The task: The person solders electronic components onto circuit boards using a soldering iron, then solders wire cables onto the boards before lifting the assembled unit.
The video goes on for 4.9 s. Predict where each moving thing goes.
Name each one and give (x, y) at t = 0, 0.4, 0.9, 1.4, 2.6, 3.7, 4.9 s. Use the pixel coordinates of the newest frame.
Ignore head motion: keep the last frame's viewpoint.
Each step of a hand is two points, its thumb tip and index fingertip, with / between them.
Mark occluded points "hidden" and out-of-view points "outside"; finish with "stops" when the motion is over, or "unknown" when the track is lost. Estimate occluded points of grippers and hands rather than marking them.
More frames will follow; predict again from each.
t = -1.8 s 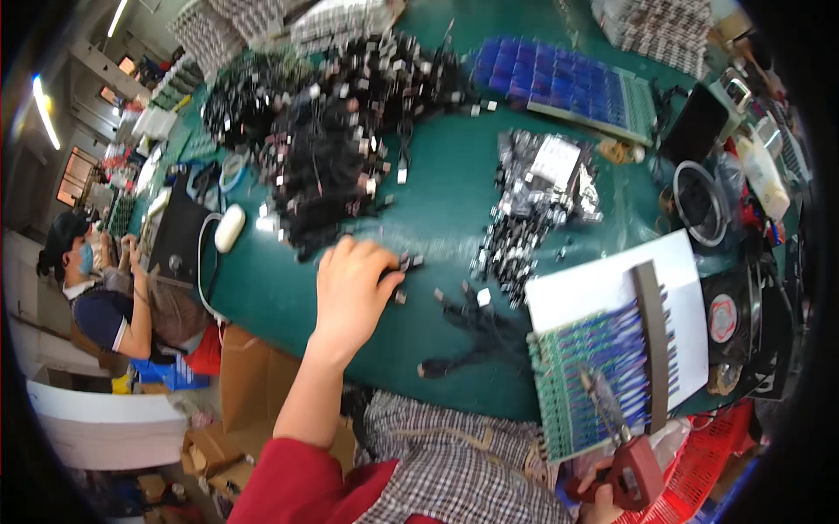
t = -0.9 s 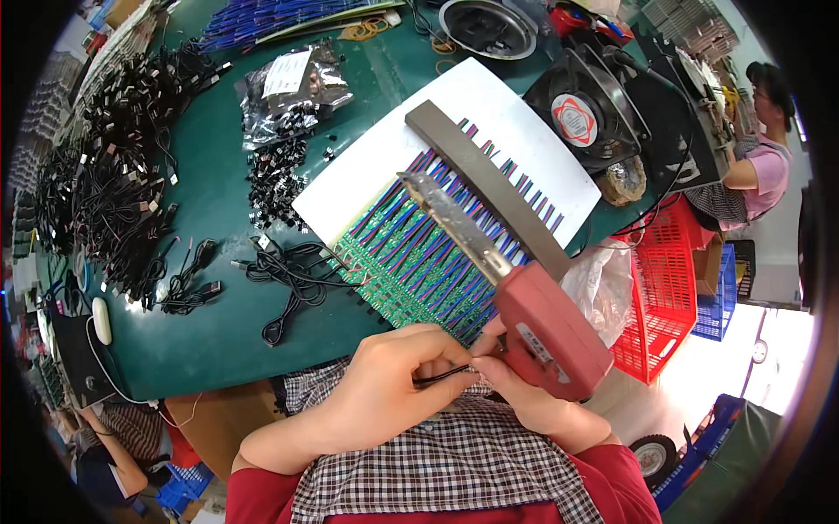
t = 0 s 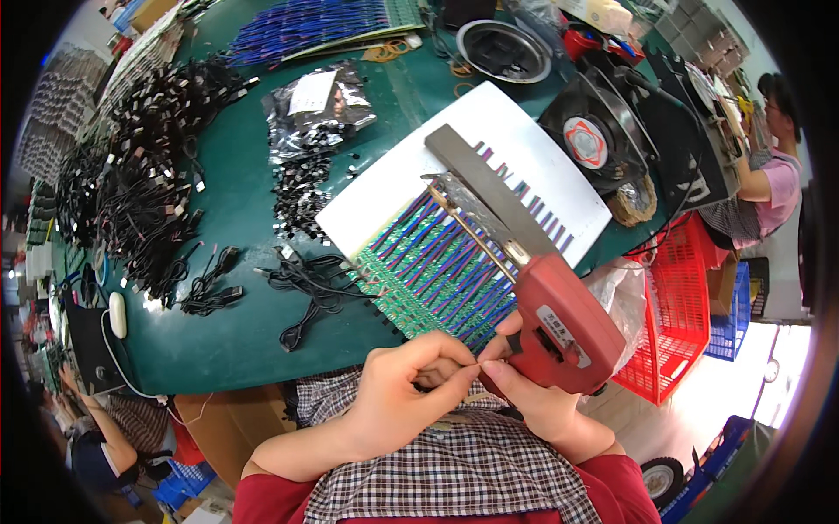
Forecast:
red soldering gun: (544, 291) (554, 338) (544, 364) (545, 366) (547, 367) (577, 325) (551, 363)
black USB cable: (433, 383) (368, 317) (385, 301) (387, 301) (393, 304) hidden hidden
black USB cable: (214, 300) (214, 300) (214, 300) (214, 300) (214, 300) (222, 285) (382, 299)
left hand: (471, 375)/(470, 368) (386, 314)/(379, 307) (384, 305)/(380, 299) (384, 305)/(380, 300) (387, 307)/(386, 302) (217, 261)/(205, 255) (384, 333)/(397, 307)
right hand: (484, 370)/(503, 326) (531, 395)/(532, 348) (521, 413)/(521, 389) (521, 414)/(523, 384) (521, 415)/(523, 388) (568, 374)/(572, 334) (538, 407)/(526, 379)

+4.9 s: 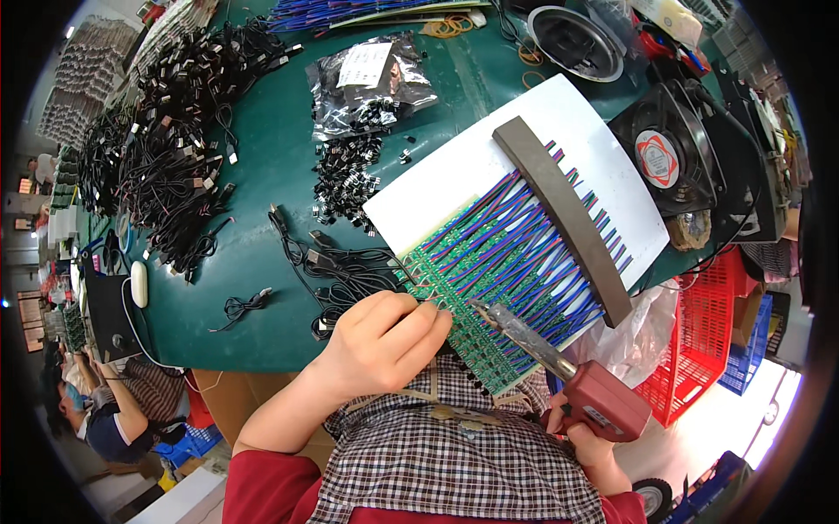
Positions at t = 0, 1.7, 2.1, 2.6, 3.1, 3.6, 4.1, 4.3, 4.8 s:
red soldering gun: (585, 383) (567, 387) (640, 407) (717, 365) (585, 391) (565, 396) (581, 393) (602, 382) (602, 376)
black USB cable: (426, 299) hidden hidden hidden (440, 321) hidden hidden hidden hidden
black USB cable: (291, 245) (291, 245) (291, 245) (291, 245) (291, 245) (291, 245) (291, 245) (291, 245) (269, 247)
right hand: (565, 426)/(557, 394) (536, 429)/(548, 396) (602, 441)/(603, 404) (680, 382)/(693, 360) (557, 440)/(562, 400) (541, 438)/(551, 402) (557, 432)/(557, 406) (574, 427)/(572, 392) (583, 422)/(588, 379)

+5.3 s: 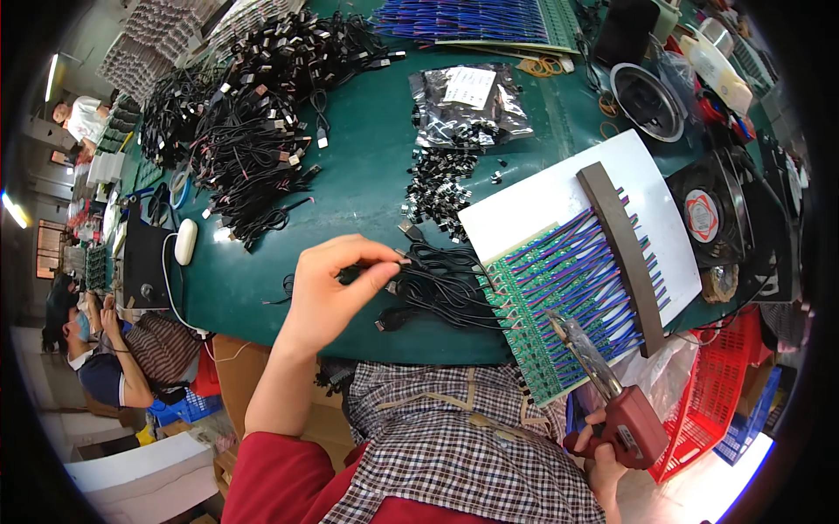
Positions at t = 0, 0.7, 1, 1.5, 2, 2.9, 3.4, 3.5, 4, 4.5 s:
red soldering gun: (624, 405) (614, 383) (630, 365) (632, 360) (614, 420) (603, 424) (610, 422) (609, 422) (595, 428) (592, 433)
black USB cable: (357, 271) (545, 406) (552, 412) (556, 405) (492, 348) (498, 346) (490, 351) (491, 351) (513, 342) hidden
left hand: (389, 271)/(390, 265) (548, 415)/(551, 406) (556, 417)/(557, 415) (553, 415)/(554, 411) (507, 340)/(500, 340) (508, 339)/(501, 340) (507, 343)/(504, 338) stops
right hand: (597, 450)/(601, 410) (561, 404)/(615, 361) (566, 413)/(598, 364) (564, 412)/(591, 374) (572, 454)/(585, 427) (559, 458)/(573, 432) (573, 457)/(587, 425) (573, 459)/(586, 427) (558, 464)/(570, 442) (555, 467)/(575, 436)

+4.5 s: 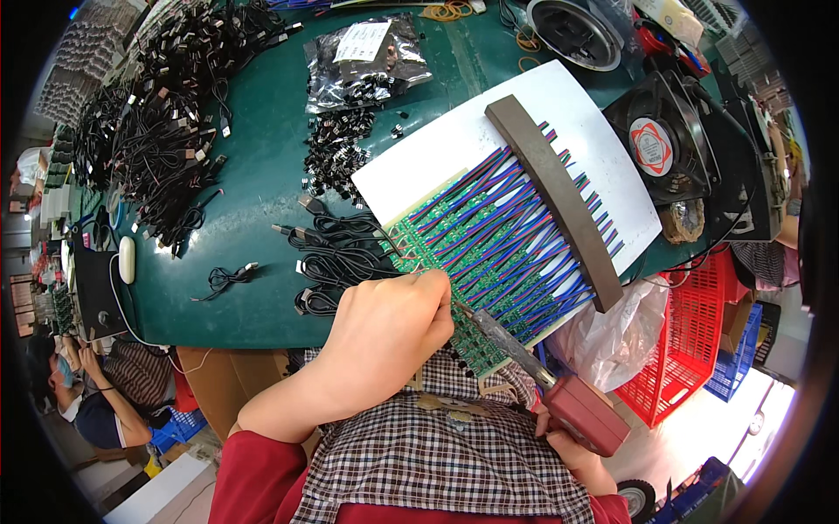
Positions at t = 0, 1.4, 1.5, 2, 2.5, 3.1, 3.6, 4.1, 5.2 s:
red soldering gun: (561, 394) (598, 365) (599, 365) (591, 379) (583, 387) (564, 391) (564, 393) (575, 390) (595, 388)
black USB cable: (227, 279) (237, 264) (227, 271) (405, 334) (421, 332) (429, 338) (432, 337) (420, 336) hidden
left hand: (436, 311)/(432, 304) (249, 231)/(249, 228) (256, 247)/(256, 241) (435, 323)/(437, 311) (442, 319)/(441, 308) (439, 318)/(437, 316) (439, 316)/(435, 318) (434, 319)/(439, 309) (429, 334)/(447, 318)
right hand: (527, 435)/(542, 399) (582, 411)/(585, 370) (581, 411)/(582, 370) (566, 435)/(572, 377) (548, 425)/(557, 394) (529, 430)/(538, 406) (530, 433)/(545, 395) (538, 429)/(549, 403) (553, 432)/(560, 397)

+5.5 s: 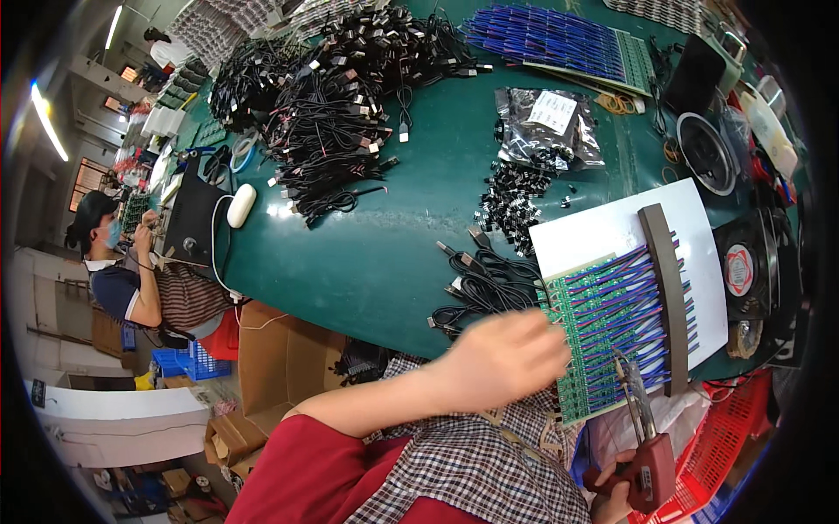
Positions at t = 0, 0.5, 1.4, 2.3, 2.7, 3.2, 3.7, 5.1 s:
red soldering gun: (650, 448) (647, 447) (639, 410) (641, 402) (638, 412) (657, 405) (604, 416) (607, 471)
black USB cable: (341, 202) (365, 182) (547, 413) (562, 427) (533, 446) (564, 437) (541, 439) (540, 381)
left hand: (534, 352)/(549, 341) (372, 187)/(371, 179) (574, 421)/(571, 421) (585, 427)/(582, 427) (585, 422)/(581, 432) (578, 436)/(579, 432) (558, 447)/(560, 441) (552, 376)/(548, 371)
right hand: (617, 475)/(621, 461) (608, 476)/(608, 469) (569, 442)/(617, 404) (581, 431)/(630, 389) (575, 434)/(619, 395) (589, 444)/(625, 409) (571, 457)/(626, 404) (565, 496)/(581, 477)

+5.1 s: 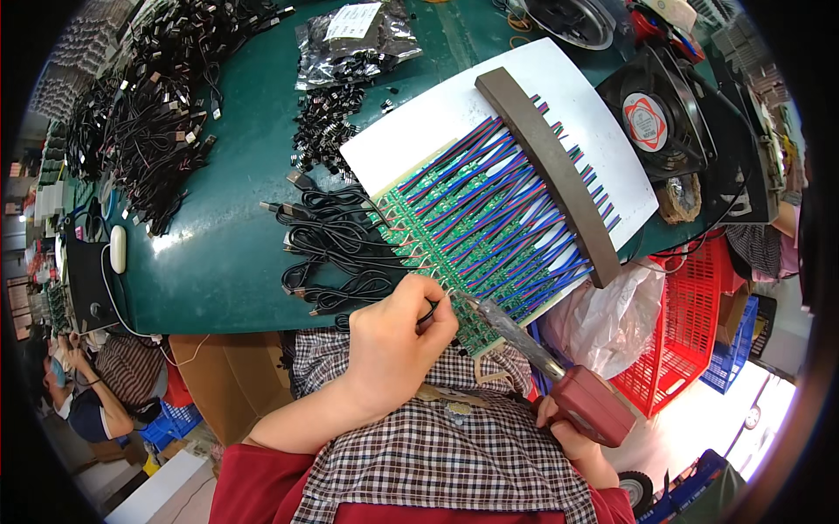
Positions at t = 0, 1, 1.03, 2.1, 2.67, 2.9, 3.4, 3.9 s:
red soldering gun: (570, 383) (565, 382) (565, 382) (571, 389) (582, 392) (585, 389) (607, 364) (606, 354)
right hand: (535, 422)/(544, 397) (530, 423)/(549, 384) (530, 423)/(549, 384) (539, 433)/(557, 383) (546, 433)/(559, 392) (553, 422)/(554, 398) (578, 398)/(576, 374) (582, 394)/(577, 362)

